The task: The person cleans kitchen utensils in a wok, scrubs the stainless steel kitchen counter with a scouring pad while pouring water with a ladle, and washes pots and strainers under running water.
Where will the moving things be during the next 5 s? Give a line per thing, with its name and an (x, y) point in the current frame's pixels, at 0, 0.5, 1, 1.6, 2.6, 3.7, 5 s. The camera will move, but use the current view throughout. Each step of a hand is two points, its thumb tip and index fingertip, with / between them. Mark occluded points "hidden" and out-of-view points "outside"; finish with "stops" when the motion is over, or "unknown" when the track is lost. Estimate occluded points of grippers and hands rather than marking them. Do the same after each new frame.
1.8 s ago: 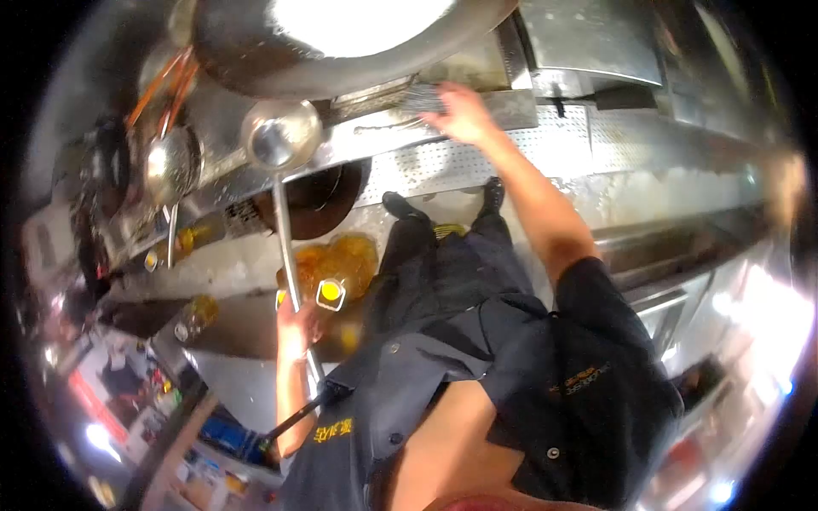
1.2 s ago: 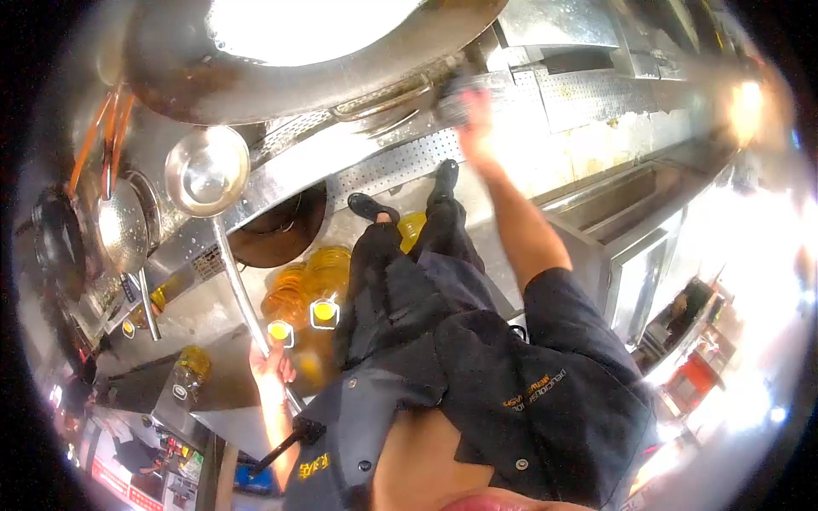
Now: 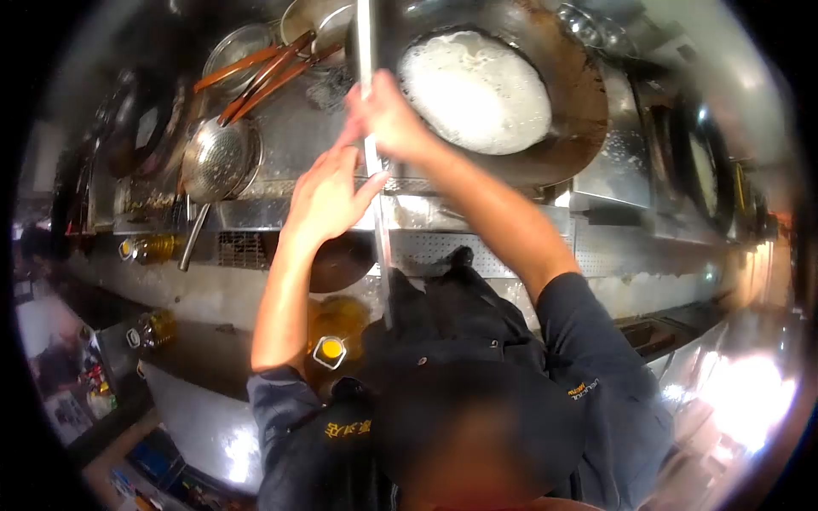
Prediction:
long-handled steel ladle: (367, 77) (590, 99) (536, 138) (674, 182) (688, 236) (688, 206) (697, 288)
steel wool scouring pad: (327, 89) (327, 89) hidden hidden hidden hidden (533, 194)
left hand: (379, 180)/(359, 163) (393, 211)/(383, 198) (361, 220)/(354, 212) (378, 272)/(374, 268) (410, 279)/(408, 275) (403, 288)/(392, 284) (507, 219)/(508, 197)
right hand: (351, 96)/(363, 96) (601, 125)/(606, 120) (530, 139)/(532, 145) (675, 209)/(672, 210) (688, 234)/(690, 241) (684, 213)/(683, 216) (695, 309)/(696, 302)

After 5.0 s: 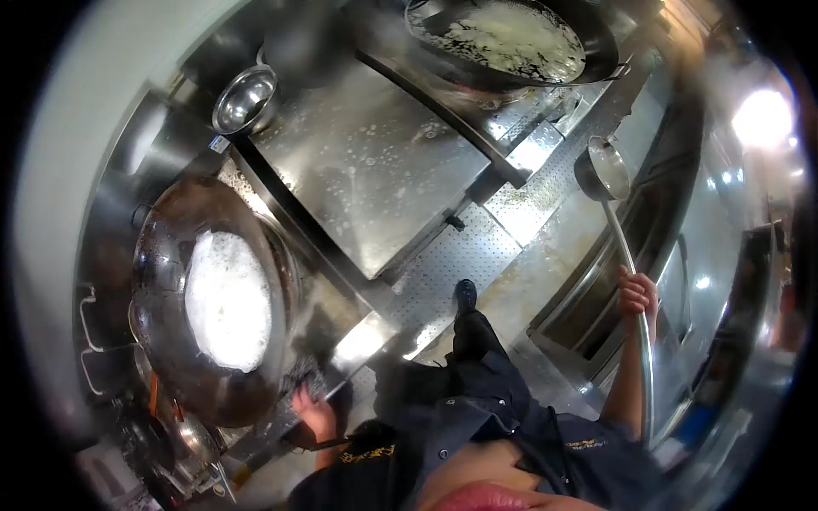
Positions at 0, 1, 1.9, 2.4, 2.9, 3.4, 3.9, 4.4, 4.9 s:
long-handled steel ladle: (620, 240) (655, 107) (642, 96) (643, 101) (635, 100) (640, 112) (656, 124) (689, 114) (675, 59)
steel wool scouring pad: (303, 379) (369, 33) (366, 28) (361, 48) (428, 82) (380, 52) hidden hidden hidden
left hand: (318, 395)/(303, 383) (384, 46)/(381, 41) (372, 39)/(370, 41) (365, 56)/(367, 52) (439, 97)/(438, 99) (397, 69)/(395, 67) (474, 94)/(469, 91) (536, 92)/(526, 88) (557, 101)/(545, 99)
right hand: (636, 275)/(629, 268) (674, 115)/(677, 118) (660, 97)/(663, 100) (662, 102)/(665, 104) (651, 103)/(656, 107) (661, 116)/(665, 119) (672, 128)/(675, 131) (699, 129)/(693, 124) (681, 64)/(679, 64)

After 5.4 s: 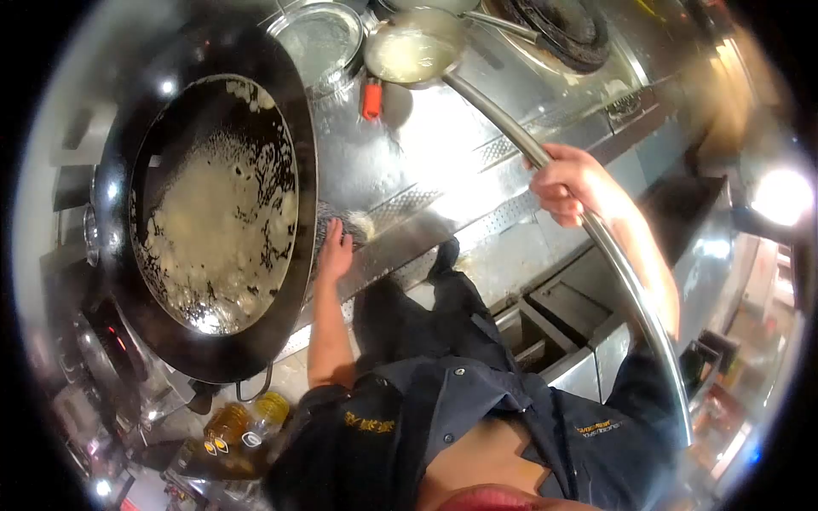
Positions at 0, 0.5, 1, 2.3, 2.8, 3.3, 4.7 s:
long-handled steel ladle: (524, 141) (354, 37) (398, 26) (475, 102) (482, 100) (484, 87) (464, 90)
steel wool scouring pad: (337, 227) (349, 156) (291, 117) (230, 79) (220, 99) outside hidden
left hand: (349, 233)/(338, 218) (390, 155)/(355, 149) (325, 124)/(304, 114) (253, 48)/(246, 59) (238, 78)/(231, 88) (324, 4)/(319, 8) (320, 228)/(321, 231)
right hand: (537, 180)/(530, 171) (324, 26)/(329, 30) (437, 45)/(426, 35) (525, 129)/(521, 125) (527, 128)/(523, 124) (542, 125)/(536, 119) (495, 99)/(486, 102)

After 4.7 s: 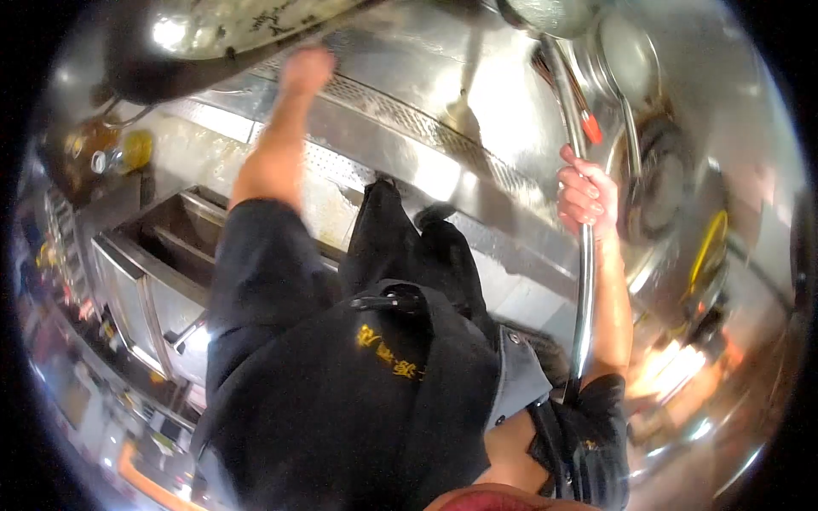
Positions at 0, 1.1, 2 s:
long-handled steel ladle: (574, 128) (552, 360) (328, 258)
steel wool scouring pad: hidden (514, 194) (238, 189)
left hand: (329, 57)/(327, 61) (517, 221)/(530, 203) (240, 193)/(238, 191)
right hand: (580, 164)/(573, 156) (535, 390)/(538, 386) (358, 296)/(350, 295)

